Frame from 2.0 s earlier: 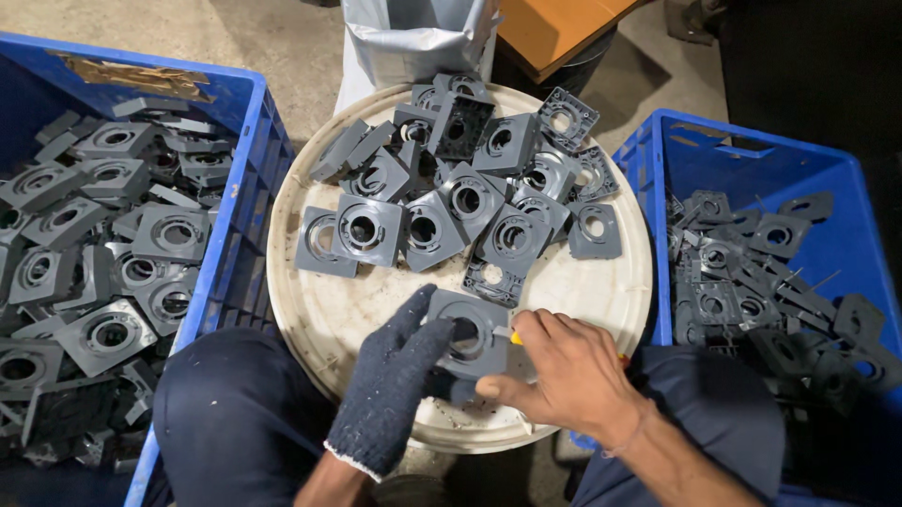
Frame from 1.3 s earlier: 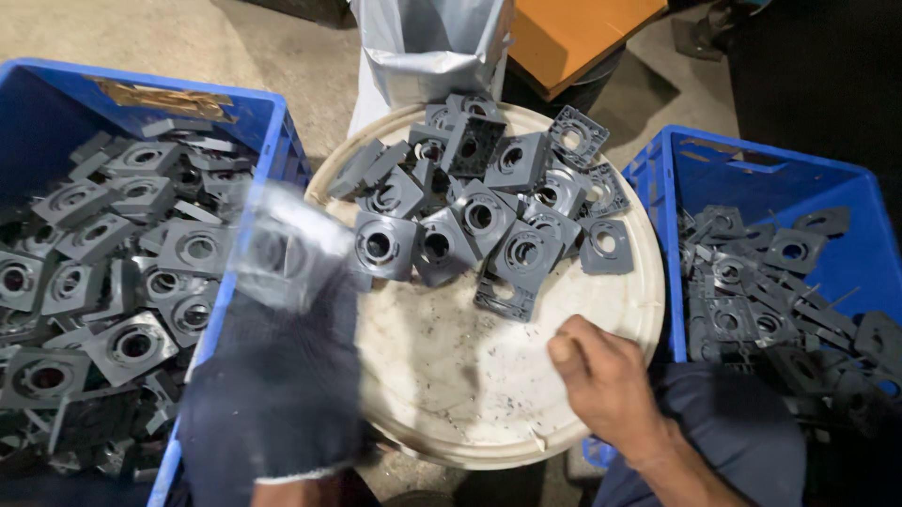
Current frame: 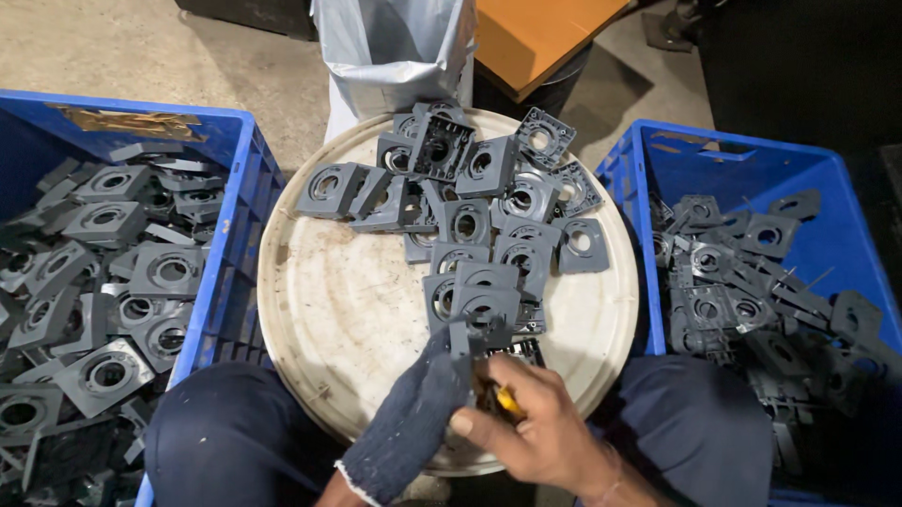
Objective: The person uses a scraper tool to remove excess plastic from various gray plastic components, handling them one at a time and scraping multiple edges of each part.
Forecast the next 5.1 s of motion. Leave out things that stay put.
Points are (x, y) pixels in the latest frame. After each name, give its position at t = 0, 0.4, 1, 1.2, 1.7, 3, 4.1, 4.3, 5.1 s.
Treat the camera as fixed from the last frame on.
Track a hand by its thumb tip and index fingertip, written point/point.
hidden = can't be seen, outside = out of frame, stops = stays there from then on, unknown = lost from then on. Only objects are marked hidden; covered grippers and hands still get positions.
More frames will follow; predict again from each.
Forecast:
yellow scraper knife: (507, 401) (496, 408) (478, 418) (502, 380) (494, 422) (511, 352) (555, 345) (538, 326) (515, 362)
gray square plastic part: (464, 359) (451, 352) (455, 362) (468, 370) (464, 382) (471, 367) (502, 399) (478, 358) (443, 321)
left hand: (460, 371)/(466, 345) (496, 413)/(462, 301) (499, 442)/(464, 311) (502, 467)/(475, 313) (501, 486)/(479, 322) (507, 419)/(471, 320) (475, 371)/(490, 346) (462, 346)/(469, 319) (415, 339)/(429, 312)
right hand: (465, 419)/(467, 391) (527, 357)/(516, 330) (497, 406)/(486, 394) (511, 386)/(501, 373) (504, 413)/(495, 396) (509, 370)/(506, 340) (520, 361)/(521, 361) (511, 339)/(522, 316) (481, 371)/(520, 365)

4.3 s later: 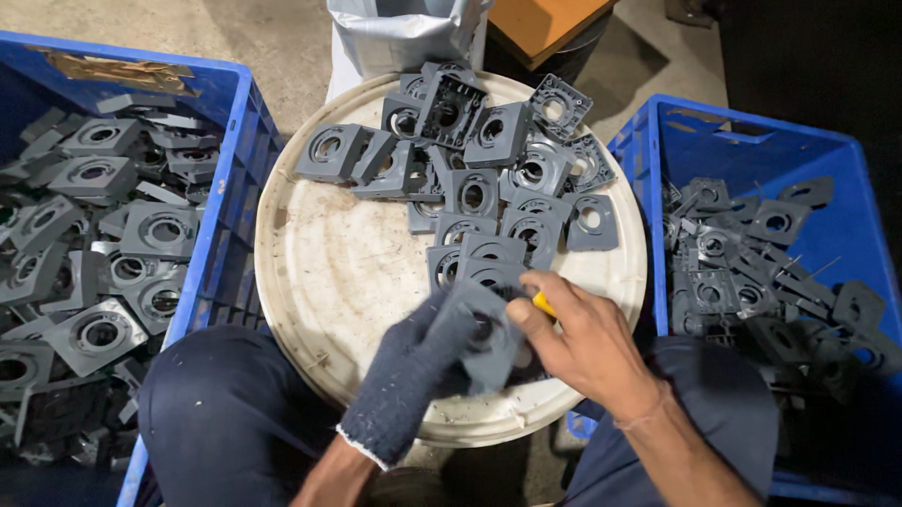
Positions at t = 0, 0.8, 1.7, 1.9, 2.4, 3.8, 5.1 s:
yellow scraper knife: (543, 303) (516, 338) (508, 383) (516, 370) (538, 340) (490, 349) (507, 338)
gray square plastic part: (479, 332) (447, 294) (86, 267) stops
gray square plastic part: hidden hidden (460, 342) (452, 344) (462, 351) (466, 338) (479, 356)
left hand: (465, 319)/(472, 294) (417, 310)/(431, 284) (420, 297)/(418, 269) (404, 293)/(409, 267) (425, 303)/(422, 268) (504, 406)/(468, 276) (517, 444)/(491, 292)
right hand: (515, 315)/(526, 292) (482, 346)/(522, 341) (476, 394)/(469, 369) (480, 383)/(472, 355) (485, 378)/(467, 336) (503, 358)/(492, 341) (518, 345)/(510, 330)

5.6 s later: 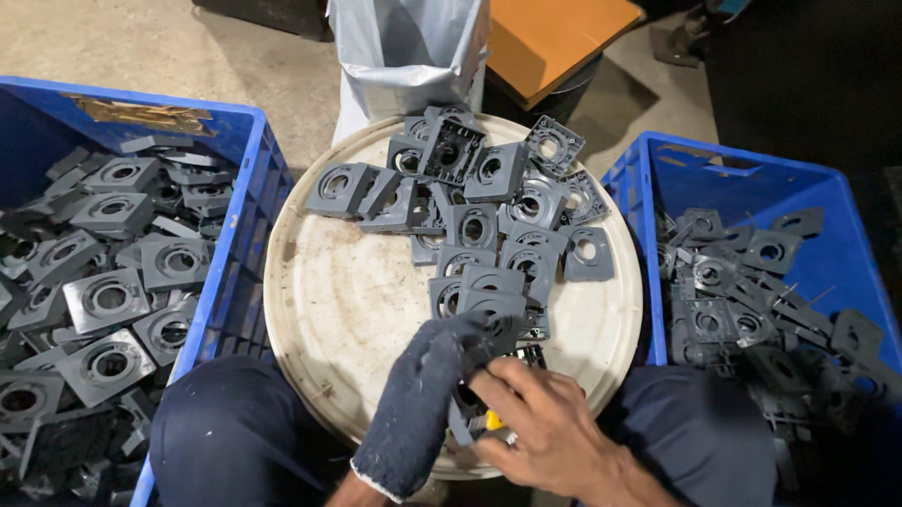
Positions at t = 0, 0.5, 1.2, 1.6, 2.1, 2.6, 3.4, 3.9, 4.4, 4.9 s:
yellow scraper knife: (495, 418) (538, 355) (506, 365) (535, 376) (546, 406) (518, 424) (481, 445) (495, 428) (509, 412) (521, 397)
gray square plastic part: (465, 411) (487, 362) (486, 381) (442, 344) (440, 369) (465, 373) (469, 388) (461, 379) (453, 370) (445, 361)
left hand: (457, 343)/(473, 329) (521, 423)/(476, 308) (502, 426)/(477, 316) (465, 368)/(453, 307) (391, 334)/(467, 315) (445, 352)/(473, 315) (463, 351)/(481, 347) (461, 300)/(480, 303) (452, 301)/(479, 301) (443, 323)/(475, 313)
right hand: (474, 436)/(483, 382) (521, 359)/(518, 339) (473, 418)/(517, 375) (518, 392)/(527, 379) (503, 404)/(514, 373) (489, 415)/(484, 398) (488, 445)/(481, 410) unknown

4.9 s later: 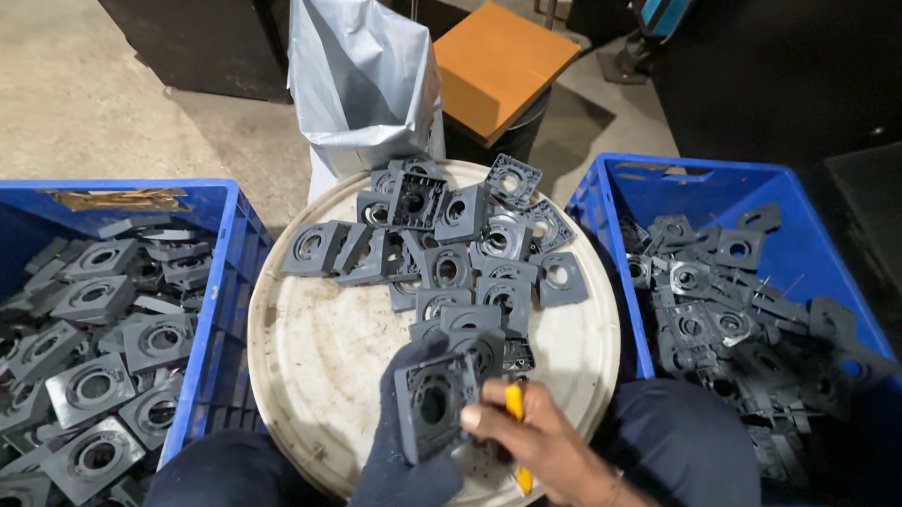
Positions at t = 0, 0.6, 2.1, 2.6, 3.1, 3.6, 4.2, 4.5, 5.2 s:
yellow scraper knife: (517, 430) (515, 364) (516, 420) (513, 406) (514, 419) (503, 382) (506, 400) (511, 393) (551, 406)
gray square plastic part: (437, 404) (445, 407) (461, 426) (467, 439) (464, 436) (466, 433) (479, 436) (481, 441) (485, 445)
left hand: (428, 366)/(460, 351) (414, 383)/(467, 370) (473, 447)/(467, 394) (478, 437)/(480, 391) (474, 426)/(482, 387) (464, 439)/(466, 392) (480, 446)/(480, 393) (460, 425)/(488, 400) (489, 474)/(503, 389)
right hand: (476, 417)/(480, 418) (496, 387)/(503, 336) (461, 476)/(478, 370) (467, 496)/(482, 358) (463, 493)/(482, 362) (502, 399)/(491, 364) (474, 504)/(493, 347) (498, 443)/(495, 350) (512, 420)/(505, 387)

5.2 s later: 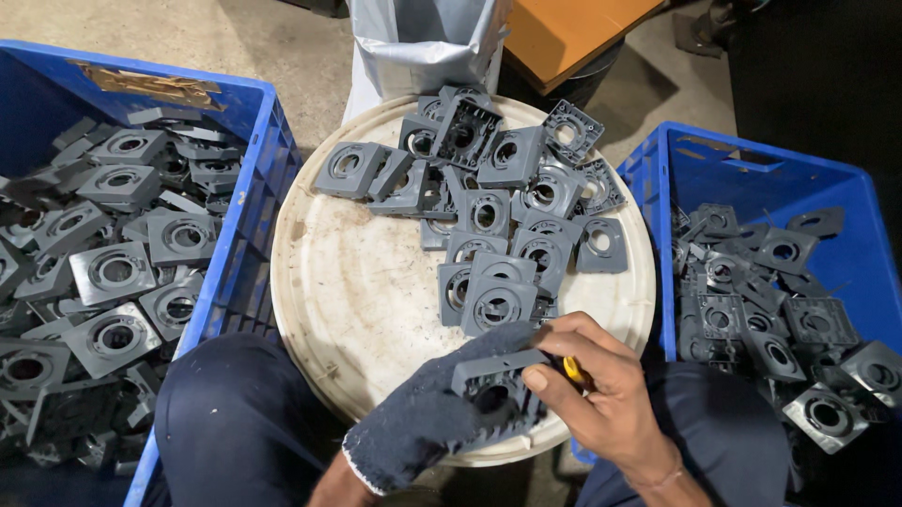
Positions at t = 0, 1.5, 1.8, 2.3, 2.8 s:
yellow scraper knife: (572, 369) (564, 394) (582, 389) (536, 333) (517, 356)
gray square plastic part: hidden (529, 355) (545, 412) (464, 338) (492, 365)
left hand: (500, 422)/(525, 344) (438, 331)/(413, 263) (530, 436)/(530, 327) (514, 409)/(488, 301) (522, 428)/(491, 306)
right hand: (530, 376)/(527, 343) (509, 404)/(529, 390) (564, 364)/(553, 381) (546, 339)/(533, 329) (515, 377)/(520, 355)

